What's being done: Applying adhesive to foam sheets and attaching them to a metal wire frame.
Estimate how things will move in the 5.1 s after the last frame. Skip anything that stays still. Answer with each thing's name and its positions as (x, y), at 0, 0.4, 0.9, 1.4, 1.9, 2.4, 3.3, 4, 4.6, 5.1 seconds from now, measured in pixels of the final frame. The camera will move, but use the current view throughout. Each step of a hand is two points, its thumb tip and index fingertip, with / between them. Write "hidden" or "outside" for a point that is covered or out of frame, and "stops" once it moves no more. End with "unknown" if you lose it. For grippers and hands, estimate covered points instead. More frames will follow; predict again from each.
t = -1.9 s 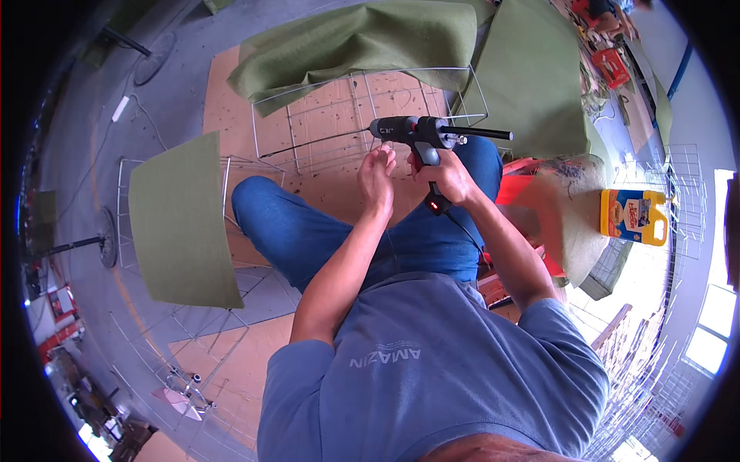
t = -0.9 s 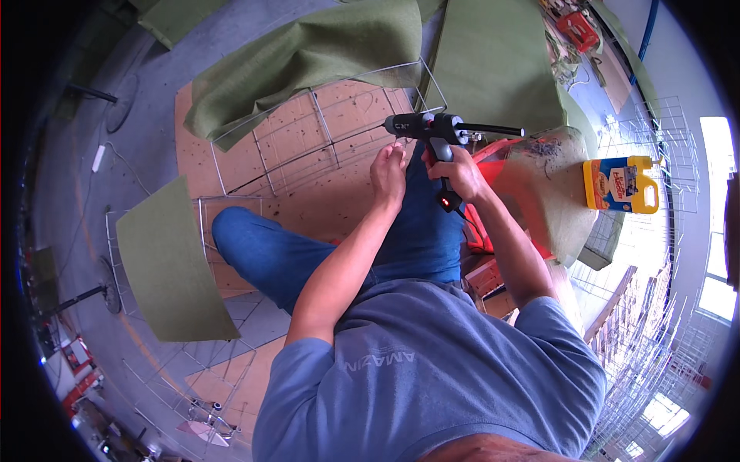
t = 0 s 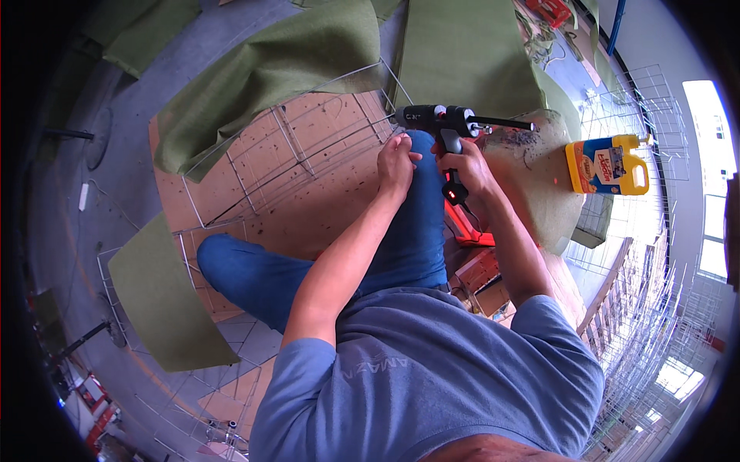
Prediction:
black hot glue gun: (445, 121) (454, 119) (459, 117) (459, 116) (444, 119) (571, 179) (564, 189) stops
green mesh foam sheet: (266, 72) (266, 72) (266, 72) (266, 72) (266, 72) (266, 72) (259, 67) (156, 17) (169, 44) (336, 253)
left hand: (408, 137)/(413, 138) (416, 132)/(420, 134) (421, 130)/(424, 130) (422, 130)/(425, 129) (408, 136)/(411, 133) (228, 162)/(222, 150) (146, 141)/(142, 145) unknown
right hand: (442, 163)/(436, 153) (449, 158)/(444, 150) (453, 157)/(446, 145) (451, 156)/(446, 145) (441, 161)/(436, 152) (567, 198)/(564, 199) (357, 11)/(366, 12) unknown

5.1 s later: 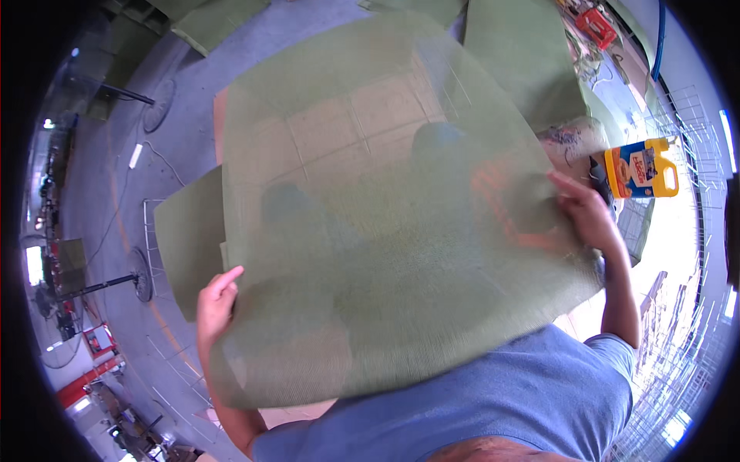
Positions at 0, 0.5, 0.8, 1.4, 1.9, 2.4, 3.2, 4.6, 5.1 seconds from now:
green mesh foam sheet: (387, 219) (370, 188) (368, 173) (373, 165) (379, 138) (374, 143) (351, 167) (335, 167) (352, 164)
left hand: (234, 285)/(240, 272) (279, 271)/(284, 256) (273, 231)/(273, 217) (382, 144)/(383, 115) (410, 131)/(406, 104) (410, 132)/(401, 105) (318, 165)/(310, 140) (280, 198)/(277, 197) (282, 195)/(280, 197)
right hand: (564, 199)/(552, 172) (513, 213)/(502, 197) (508, 212)/(500, 199) (491, 179)/(482, 161) (418, 126)/(409, 98) (438, 117)/(424, 95) (333, 159)/(317, 139) (278, 180)/(280, 172) (286, 178)/(287, 171)

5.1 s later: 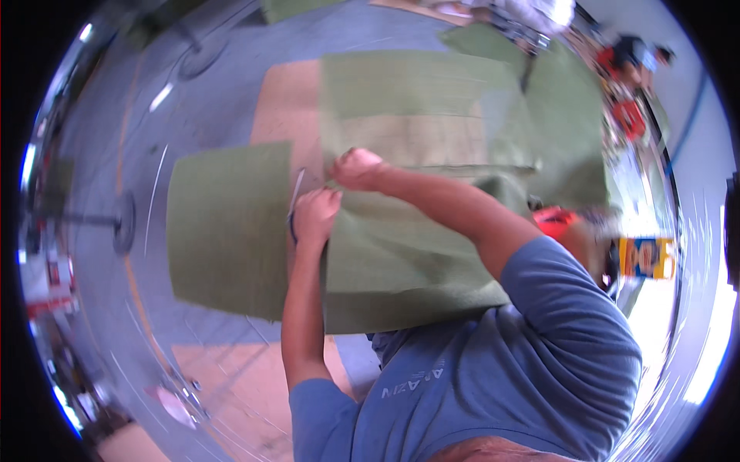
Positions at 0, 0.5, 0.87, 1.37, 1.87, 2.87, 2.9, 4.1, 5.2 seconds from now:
green mesh foam sheet: (422, 191) (440, 196) (427, 191) (426, 178) (414, 154) (424, 135) (422, 134) (430, 119) (433, 122)
left hand: (337, 198)/(331, 198) (348, 176)/(339, 167) (351, 179)/(341, 177) (321, 174)/(313, 167) (318, 129)/(304, 127) (320, 81)/(316, 89) (323, 78)/(318, 86) (321, 141)/(308, 142) (352, 134)/(346, 108)
right hand: (342, 180)/(344, 173) (516, 170)/(521, 162) (520, 171)/(520, 168) (521, 165)/(522, 161) (510, 125)/(508, 123) (544, 97)/(535, 99) (544, 98)/(536, 100) (530, 129)/(525, 135) (523, 140)/(529, 134)

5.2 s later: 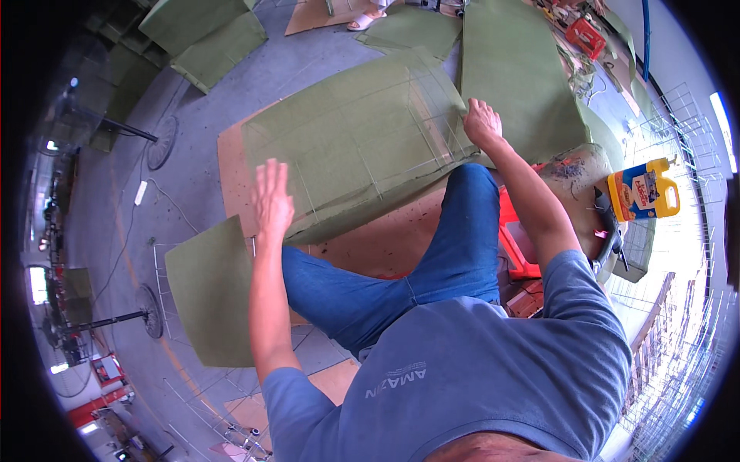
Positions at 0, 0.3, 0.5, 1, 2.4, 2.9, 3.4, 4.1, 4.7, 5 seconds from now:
black hot glue gun: (607, 217) (607, 217) (607, 217) (607, 217) (334, 231) (308, 228) (327, 221) (371, 207) (413, 193) (429, 189)
green mesh foam sheet: (358, 141) (364, 138) (379, 132) (369, 135) stops
left hand: (287, 185)/(271, 166) (317, 150)/(309, 161) (348, 150)/(342, 160) (309, 132)/(306, 144) (316, 247)/(319, 241) (309, 245)/(308, 237) (323, 240)/(323, 233) (358, 229)/(355, 220) (393, 218)/(387, 209) (405, 214)/(399, 205)
right hand: (465, 116)/(471, 107) (452, 124)/(454, 106) (465, 159)/(467, 147) (520, 179)/(521, 170) (361, 265)/(338, 245) (334, 254)/(329, 250) (353, 250)/(345, 244) (389, 242)/(379, 233) (426, 231)/(415, 222) (438, 226)/(429, 219)

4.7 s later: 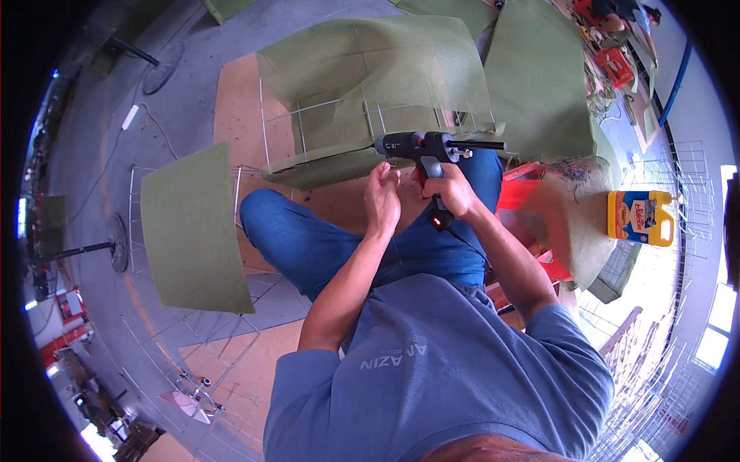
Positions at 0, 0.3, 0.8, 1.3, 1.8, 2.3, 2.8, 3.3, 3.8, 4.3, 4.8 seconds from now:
black hot glue gun: (425, 148) (442, 147) (461, 150) (486, 150) (517, 152) (534, 153) (523, 154) (598, 213) stops
green mesh foam sheet: (376, 90) (376, 90) (376, 90) (376, 90) (376, 90) (376, 90) (376, 90) (376, 90) (386, 60) (377, 29) (357, 30)
left hand: (391, 173)/(385, 164) (405, 172)/(399, 162) (420, 171)/(413, 161) (447, 170)/(439, 157) (477, 170)/(467, 155) (493, 166)/(485, 150) (494, 167)/(488, 151) (335, 106)/(325, 91) (339, 66)/(338, 61) (260, 62)/(270, 46) (226, 53)/(233, 42)
right hand: (426, 191)/(416, 181) (440, 188)/(431, 181) (457, 189)/(447, 181) (479, 190)/(470, 179) (507, 188)/(498, 177) (521, 185)/(514, 176) (512, 186)/(512, 179) (595, 238)/(591, 233) (479, 138)/(504, 104) (492, 37)/(486, 28) (494, 25)/(494, 18)

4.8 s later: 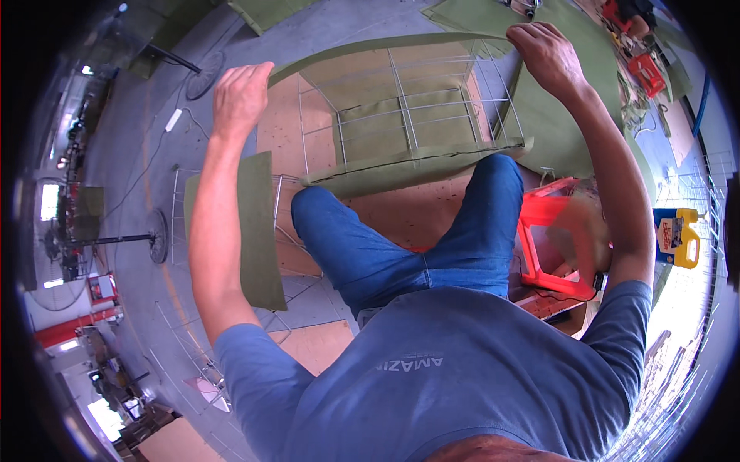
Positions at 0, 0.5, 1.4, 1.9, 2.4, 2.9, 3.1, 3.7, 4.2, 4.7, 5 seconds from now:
green mesh foam sheet: (387, 49) (399, 112) (407, 121) (407, 116) stops
left hand: (262, 75)/(268, 65) (327, 175)/(324, 174) (337, 196)/(334, 197) (350, 196)/(344, 192) (349, 190)/(344, 192) (437, 160)/(438, 131) (438, 163)/(437, 133) (433, 163)/(436, 136) (476, 157)/(471, 128) (472, 158)/(471, 133) (469, 159)/(470, 135)
right hand: (513, 41)/(512, 33) (514, 150)/(512, 143) (496, 175)/(500, 168) (501, 170)/(503, 166) (489, 167)/(494, 163) (491, 172)/(497, 166) (498, 178)/(503, 176) (480, 161)/(472, 122) (480, 159)/(473, 123) (487, 162)/(484, 156) (512, 156)/(513, 149)

